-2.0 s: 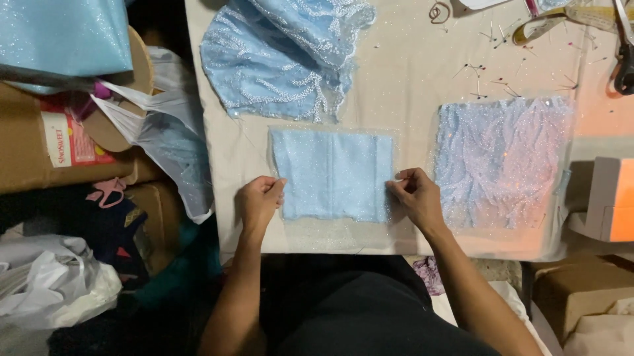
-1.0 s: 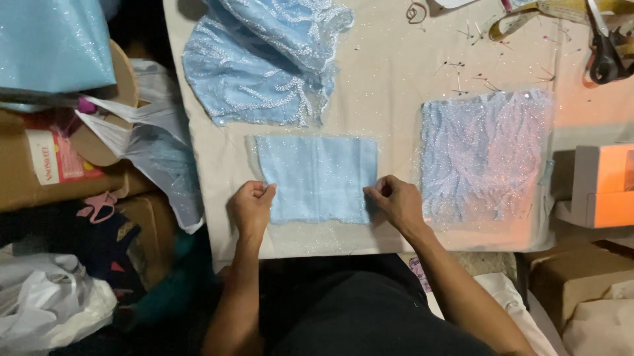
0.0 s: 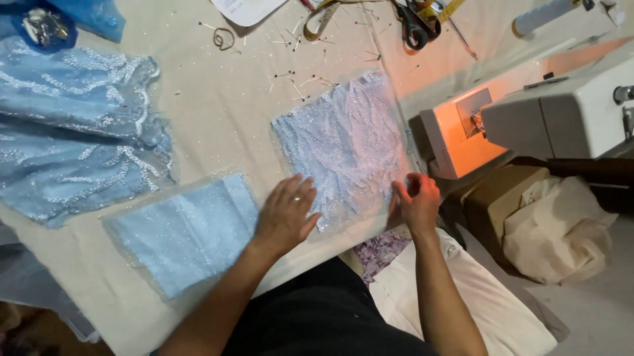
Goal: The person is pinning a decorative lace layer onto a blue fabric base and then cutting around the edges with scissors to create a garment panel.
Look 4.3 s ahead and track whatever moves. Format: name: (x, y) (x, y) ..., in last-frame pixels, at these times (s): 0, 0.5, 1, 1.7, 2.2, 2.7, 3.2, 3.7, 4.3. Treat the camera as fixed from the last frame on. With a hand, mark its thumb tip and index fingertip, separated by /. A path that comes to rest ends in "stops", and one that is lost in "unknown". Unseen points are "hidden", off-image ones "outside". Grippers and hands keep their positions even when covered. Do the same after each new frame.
beaded lace piece with two branch motifs: (339, 150) (342, 144) (342, 136) (340, 137) (336, 135) (325, 146) (323, 142) stops
left hand: (320, 213)/(316, 189) (370, 183)/(353, 178) (350, 151)/(348, 149) (347, 150)/(347, 149) (362, 159)/(361, 152) (298, 180)/(293, 172) (302, 177)/(290, 166) (340, 194)/(348, 168) (335, 194)/(335, 189)
right hand: (395, 184)/(412, 176) (372, 189)/(374, 187) (366, 187)/(371, 182) (372, 178)/(381, 169) (387, 148)/(387, 144) (383, 142)/(389, 134) (335, 193)/(346, 168) (350, 190)/(343, 179) (361, 201)/(358, 192)

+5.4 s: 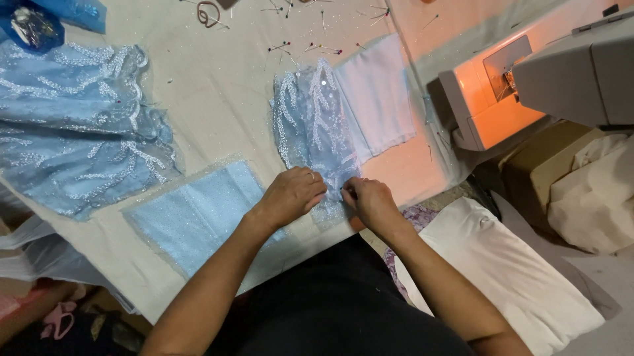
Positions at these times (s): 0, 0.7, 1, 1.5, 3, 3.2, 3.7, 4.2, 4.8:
beaded lace piece with two branch motifs: (315, 127) (315, 130) (314, 129) (306, 140) (270, 167) (263, 171) (263, 171) (256, 173) (310, 131)
left hand: (325, 196)/(321, 193) (335, 205)/(330, 201) (326, 204)/(324, 199) (287, 202)/(282, 195) (242, 230)/(238, 224) (230, 233)/(225, 228) (232, 234)/(228, 227) (263, 221)/(263, 217) (364, 165)/(380, 155)
right hand: (341, 193)/(347, 191) (342, 187)/(350, 188) (348, 194)/(360, 191) (393, 165)/(398, 162) (337, 193)/(338, 193) (374, 166)/(381, 162) (321, 222)/(321, 216) (375, 184)/(382, 177) (384, 163)/(382, 154)

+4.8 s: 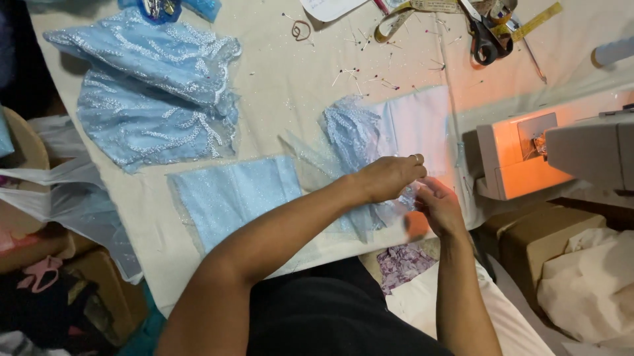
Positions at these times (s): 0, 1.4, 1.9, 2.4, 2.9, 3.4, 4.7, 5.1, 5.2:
beaded lace piece with two branch motifs: (359, 143) (199, 178) (168, 198) (238, 216) (240, 215) (244, 215) (240, 213) (245, 214) (245, 215)
sheer glitter tulle piece: (332, 183) (443, 130) (430, 151) stops
left hand: (403, 183)/(420, 176) (175, 106)/(218, 124) (45, 241)/(46, 236) (202, 280)/(214, 269) (200, 242)/(184, 234) (197, 226)/(178, 218) (181, 189)/(165, 185) (185, 190)/(173, 184) (184, 192)/(174, 183)
right hand: (417, 187)/(416, 179) (449, 148)/(495, 143) (242, 187)/(220, 168) (275, 209)/(279, 191) (278, 206)/(281, 181) (282, 185)/(293, 177) (277, 166)/(289, 172) (282, 168)/(294, 165) (280, 166)/(292, 153)

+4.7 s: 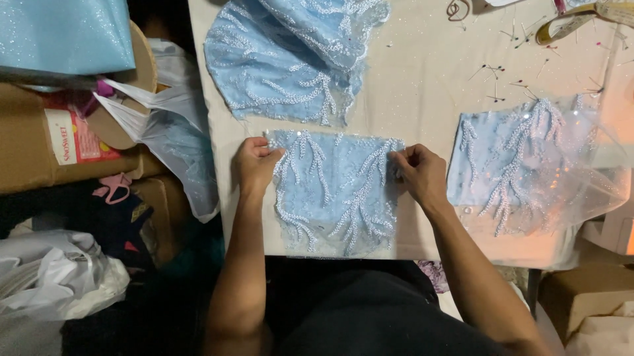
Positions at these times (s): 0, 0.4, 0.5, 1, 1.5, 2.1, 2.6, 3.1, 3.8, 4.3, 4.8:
blue satin panel with center seam: (335, 178) (335, 178) (335, 178) (335, 178) (335, 178) (335, 178) (335, 178) (335, 178) (306, 157) (61, 260) (265, 229)
beaded lace piece with two branch motifs: (335, 191) (335, 193) (333, 195) (328, 196) (330, 198) (312, 261) outside (321, 213) (326, 216) stops
sheer glitter tulle piece: hidden hidden hidden hidden hidden (333, 231) (311, 301) hidden hidden hidden hidden
left hand: (283, 151)/(266, 142) (283, 153)/(270, 143) (281, 154)/(271, 142) (285, 146)/(272, 141) (279, 143)/(273, 140) (249, 192)/(251, 170) (196, 325)/(195, 301) (266, 156)/(270, 138) (261, 126)/(261, 121) (164, 217)/(152, 244) (273, 157)/(269, 155)
right hand: (387, 154)/(396, 162) (391, 157)/(402, 157) (391, 155)/(406, 144) (394, 158)/(399, 152) (392, 161)/(399, 150) (434, 248)/(428, 240) (460, 324)/(456, 315) (388, 166)/(391, 160) (384, 173)/(388, 167) (386, 167)/(391, 172) (390, 171)/(398, 170)

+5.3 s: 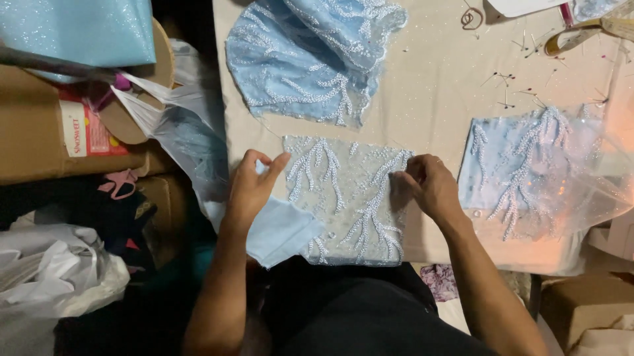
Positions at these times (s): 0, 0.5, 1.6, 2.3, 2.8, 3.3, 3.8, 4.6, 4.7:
blue satin panel with center seam: (272, 227) (281, 286) (344, 188) (332, 213) (344, 249) (349, 206) (347, 194) (343, 191) (342, 191)
left hand: (287, 155)/(269, 166) (248, 256)/(242, 246) (296, 176)/(291, 166) (288, 196)/(261, 176) (290, 189)/(301, 174) (293, 160)/(313, 164) (299, 181)/(299, 183) (298, 173)/(298, 174) (294, 175)/(295, 176)
right hand: (399, 173)/(412, 164) (330, 297)/(328, 289) (395, 177)/(401, 177) (371, 253)/(381, 254) (399, 200)/(434, 159) (395, 181)/(398, 184) stops

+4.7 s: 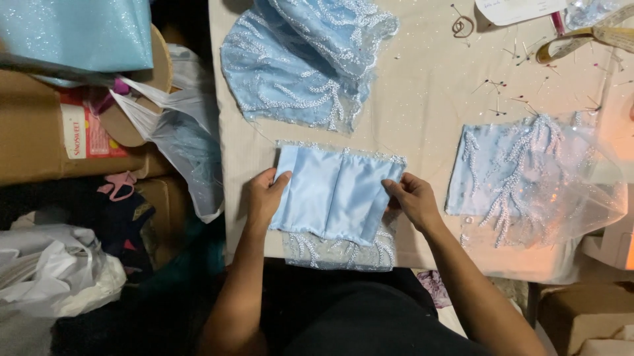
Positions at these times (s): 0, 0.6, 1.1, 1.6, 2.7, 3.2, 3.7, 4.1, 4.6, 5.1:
blue satin panel with center seam: (334, 193) (362, 201) (458, 175) (418, 161) (422, 84) stops
blue satin panel with center seam: (508, 169) (508, 169) (508, 169) (508, 169) (508, 169) (512, 167) (463, 179) (402, 220) (380, 231) (604, 227)
beaded lace piece with central branch motif: (513, 180) (513, 180) (513, 180) (513, 180) (513, 180) (508, 189) (528, 181) stops
sheer glitter tulle piece: (567, 186) (567, 186) (567, 186) (567, 186) (558, 189) (570, 196) (559, 198) stops
left hand: (286, 176)/(286, 178) (373, 192)/(368, 193) (518, 256)/(521, 206) (405, 166)/(384, 137) (477, 127)/(491, 123) (526, 141)/(518, 142) (485, 242)/(479, 231) (351, 239)/(346, 233) (325, 220)/(324, 211) (369, 131)/(364, 113)
right hand: (387, 182)/(389, 187) (400, 178)/(403, 169) (448, 175)/(417, 172) (504, 134)/(468, 129) (482, 179)/(489, 177) (532, 182)/(542, 173) (544, 195)/(516, 164) (478, 261)/(456, 213) unknown

